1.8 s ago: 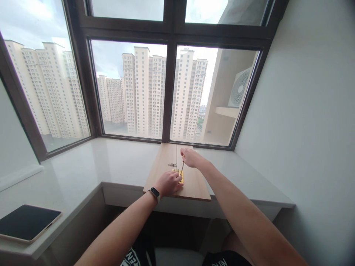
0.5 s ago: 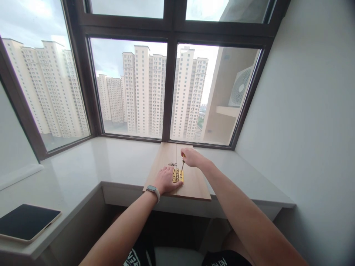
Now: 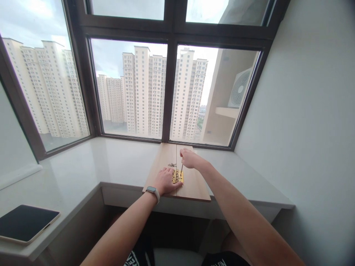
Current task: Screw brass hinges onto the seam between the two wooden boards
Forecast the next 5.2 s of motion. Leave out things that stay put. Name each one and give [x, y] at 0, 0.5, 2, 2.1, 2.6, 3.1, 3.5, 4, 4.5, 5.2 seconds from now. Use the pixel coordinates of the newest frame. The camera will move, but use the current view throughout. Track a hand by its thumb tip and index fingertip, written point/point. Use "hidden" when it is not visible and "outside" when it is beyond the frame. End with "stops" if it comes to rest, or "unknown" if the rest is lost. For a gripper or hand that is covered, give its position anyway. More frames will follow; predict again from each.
yellow and black screwdriver: [183, 163] [183, 162] [182, 162] [182, 162] [182, 162] [185, 158] [193, 159] [194, 162] [191, 162] [181, 161]
left hand: [182, 183]/[176, 171] [182, 183]/[176, 172] [182, 183]/[176, 171] [182, 183]/[176, 171] [182, 183]/[176, 171] [176, 172]/[173, 166] [169, 167]/[171, 168] [170, 170]/[171, 172] unknown
right hand: [184, 159]/[181, 158] [182, 158]/[182, 158] [182, 158]/[181, 158] [182, 158]/[182, 158] [182, 159]/[182, 159] [185, 156]/[184, 153] [193, 158]/[193, 154] [194, 161]/[193, 157] [191, 162]/[190, 158] [183, 159]/[182, 156]

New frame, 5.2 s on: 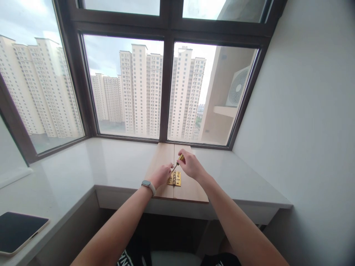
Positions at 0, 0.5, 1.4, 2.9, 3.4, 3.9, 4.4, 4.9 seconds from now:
right hand: [180, 160]/[179, 157] [178, 161]/[176, 157] [178, 161]/[174, 159] [174, 163]/[171, 162] [173, 160]/[171, 159] [171, 156]/[170, 156] [171, 154]/[169, 154] [171, 154]/[170, 153]

